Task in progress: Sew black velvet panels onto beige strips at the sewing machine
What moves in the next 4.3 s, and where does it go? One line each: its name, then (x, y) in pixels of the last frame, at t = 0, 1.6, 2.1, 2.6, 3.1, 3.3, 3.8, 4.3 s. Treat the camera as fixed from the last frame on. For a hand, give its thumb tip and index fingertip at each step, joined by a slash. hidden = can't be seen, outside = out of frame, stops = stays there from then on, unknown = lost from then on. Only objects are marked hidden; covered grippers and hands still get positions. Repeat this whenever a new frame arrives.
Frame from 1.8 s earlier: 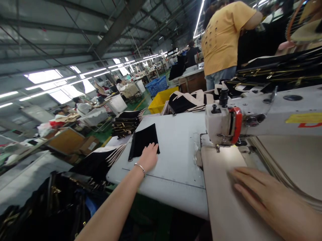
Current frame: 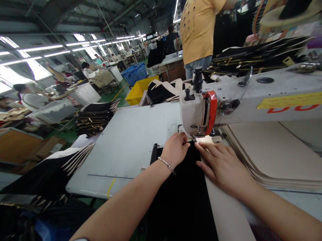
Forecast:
black velvet zippered panel: (180, 197) (179, 187) (178, 164) (176, 155) (175, 145) (174, 137) (173, 125) (171, 120)
beige fabric strip: (222, 204) (220, 190) (213, 171) (209, 158) (208, 151) (206, 146) (205, 143) (205, 140)
left hand: (188, 144)/(187, 143) (201, 221)/(211, 197) (197, 181)/(203, 168) (198, 204)/(205, 198) (196, 183)/(203, 180) (193, 171)/(200, 168) (189, 152)/(196, 151) (189, 142)/(195, 144)

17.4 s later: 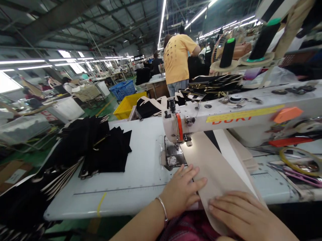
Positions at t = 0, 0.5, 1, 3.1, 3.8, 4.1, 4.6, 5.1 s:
beige fabric strip: (216, 175) (223, 177) (201, 196) hidden (195, 194) (204, 198) (202, 196) (201, 195)
black velvet zippered panel: hidden hidden hidden (68, 139) (157, 193) (172, 198) (171, 195) (169, 192)
left hand: (200, 200)/(207, 182) (200, 188)/(208, 176) (200, 232)/(202, 225) (66, 144)/(69, 135) (162, 155)/(161, 153) (171, 157)/(172, 156) (173, 153)/(172, 152) (178, 162)/(180, 156)
right hand: (229, 229)/(212, 207) (247, 173)/(244, 164) (231, 209)/(228, 183) unknown

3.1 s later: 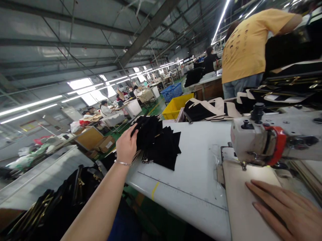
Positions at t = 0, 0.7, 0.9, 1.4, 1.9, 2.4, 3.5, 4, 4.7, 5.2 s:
beige fabric strip: hidden outside outside outside outside outside (283, 219) (269, 192) (265, 177) (261, 170)
black velvet zippered panel: (143, 131) (210, 210) (234, 230) (231, 225) (231, 221) (228, 222) (225, 194) (220, 173) (217, 153) (215, 140)
left hand: (143, 134)/(143, 127) (219, 168)/(217, 165) (234, 175)/(235, 174) (237, 170)/(234, 169) (247, 186)/(250, 179) (245, 192)/(250, 182) (251, 216)/(264, 205) (250, 235)/(262, 237) (243, 196)/(254, 195) (238, 171)/(245, 173)

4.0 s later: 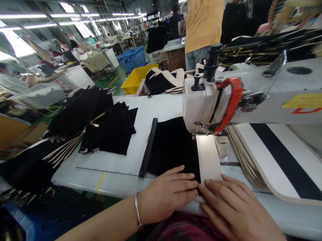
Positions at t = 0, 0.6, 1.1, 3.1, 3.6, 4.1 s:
beige fabric strip: (208, 157) (207, 144) (205, 138) hidden hidden hidden
black velvet zippered panel: (172, 149) (171, 129) (170, 115) hidden hidden hidden
thick bundle of black velvet panels: (80, 112) (80, 112) (80, 112) (83, 109) (62, 96) (110, 113)
left hand: (190, 200)/(199, 196) (189, 165)/(198, 161) (188, 143)/(193, 143) (80, 136)/(61, 114) (25, 100)/(23, 84) (125, 129)/(132, 125)
right hand: (209, 206)/(199, 191) (204, 178)/(200, 163) (198, 158)/(197, 144) unknown

